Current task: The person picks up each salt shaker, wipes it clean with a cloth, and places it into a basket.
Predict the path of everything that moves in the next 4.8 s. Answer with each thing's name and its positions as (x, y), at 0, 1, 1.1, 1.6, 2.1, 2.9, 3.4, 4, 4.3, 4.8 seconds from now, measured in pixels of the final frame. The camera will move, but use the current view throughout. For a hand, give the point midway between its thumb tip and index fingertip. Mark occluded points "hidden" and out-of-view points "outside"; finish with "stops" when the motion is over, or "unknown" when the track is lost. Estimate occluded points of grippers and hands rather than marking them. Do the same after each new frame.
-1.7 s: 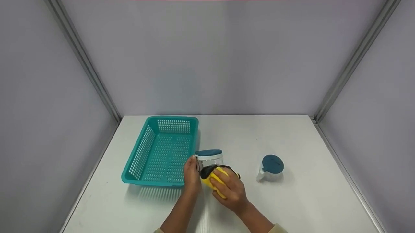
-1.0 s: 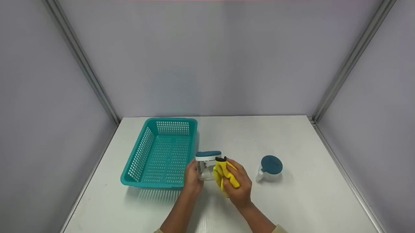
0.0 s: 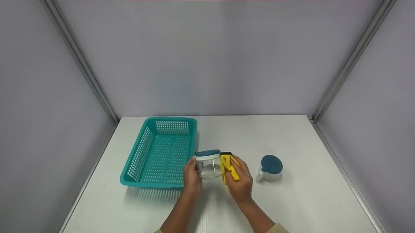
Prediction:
glass salt shaker with blue lid: (209, 164) (210, 164) (211, 164) (210, 162) (209, 161) (217, 159) (216, 157) (222, 157) (219, 160) (217, 163)
left hand: (195, 156) (195, 156) (196, 157) (194, 156) (193, 156) (202, 157) (202, 158) (209, 162) (210, 163) (206, 163)
right hand: (228, 164) (227, 162) (226, 163) (227, 165) (223, 170) (230, 167) (223, 172) (221, 172) (225, 168) (230, 163)

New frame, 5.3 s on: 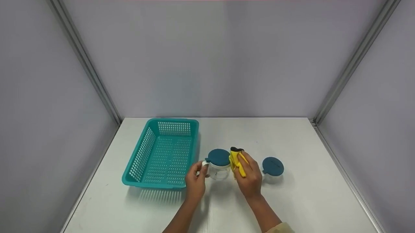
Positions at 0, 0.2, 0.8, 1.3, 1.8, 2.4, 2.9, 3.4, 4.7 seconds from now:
glass salt shaker with blue lid: (219, 164) (220, 164) (220, 163) (217, 160) (213, 158) (200, 154) (185, 152) (170, 149) (154, 150)
yellow cloth with dark edge: (237, 161) (239, 159) (238, 162) (234, 170) (232, 174) stops
left hand: (205, 164) (206, 164) (205, 163) (202, 161) (198, 160) (185, 158) (170, 155) (155, 153) (140, 151)
right hand: (238, 160) (239, 159) (235, 163) (230, 169) (231, 175) stops

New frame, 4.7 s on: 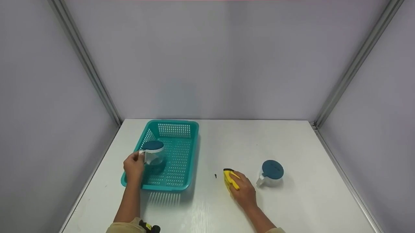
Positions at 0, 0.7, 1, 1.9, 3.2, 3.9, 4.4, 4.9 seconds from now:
yellow cloth with dark edge: (230, 179) (230, 179) (230, 179) (233, 181) (250, 199) (250, 199) (250, 199) (248, 194)
left hand: (140, 153) (144, 154) (147, 166) (170, 156) (262, 179) (263, 182) (260, 176) (258, 174)
right hand: (229, 180) (229, 180) (229, 179) (232, 182) (247, 192) stops

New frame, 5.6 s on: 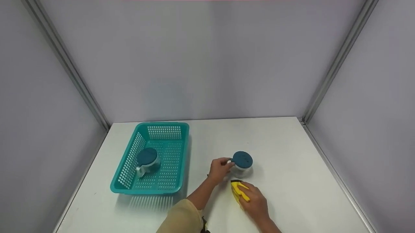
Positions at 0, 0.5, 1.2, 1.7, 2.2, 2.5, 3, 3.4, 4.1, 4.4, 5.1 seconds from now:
glass salt shaker with blue lid: (242, 164) (233, 163) (227, 164) (223, 164) (223, 165) (222, 164) (220, 163) (218, 165) (217, 164) (214, 161) (213, 158)
yellow cloth with dark edge: (239, 190) (239, 190) (239, 190) (239, 190) (239, 189) (241, 184) (240, 177) (238, 174) (235, 172) (230, 172) (219, 175)
left hand: (233, 162) (224, 160) (218, 164) (213, 164) (212, 164) (211, 164) (208, 165) (206, 167) (206, 167) (204, 165) (204, 163)
right hand: (238, 190) (238, 191) (238, 191) (238, 191) (239, 189) (241, 182) (243, 168) (241, 163) (235, 163) (230, 166) (216, 175)

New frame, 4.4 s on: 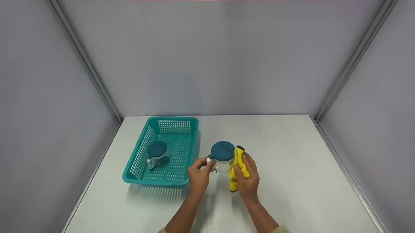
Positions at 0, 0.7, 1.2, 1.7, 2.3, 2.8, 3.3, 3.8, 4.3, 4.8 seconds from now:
yellow cloth with dark edge: (238, 167) (227, 170) (223, 172) (222, 173) (228, 171) (223, 173) (223, 175) (225, 175) (224, 172) (222, 171)
right hand: (238, 161) (224, 169) (219, 173) (218, 174) (225, 170) (215, 175) (215, 178) (217, 178) (218, 173) (213, 173)

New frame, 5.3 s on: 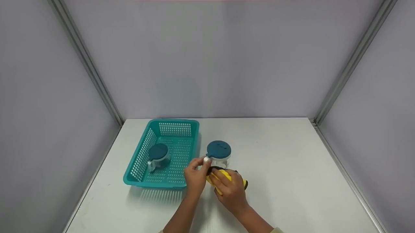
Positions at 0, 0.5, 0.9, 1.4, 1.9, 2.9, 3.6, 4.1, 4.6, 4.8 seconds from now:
glass salt shaker with blue lid: (219, 155) (217, 155) (218, 155) (218, 156) (218, 156) (218, 156) (217, 159) (218, 161) stops
yellow cloth with dark edge: (222, 177) (223, 176) (225, 173) (225, 172) (226, 173) (226, 171) (232, 171) (236, 166) (238, 162) (237, 161)
right hand: (211, 180) (216, 179) (219, 175) (222, 173) (226, 171) (224, 170) (234, 165) (239, 161) (237, 160) (235, 159)

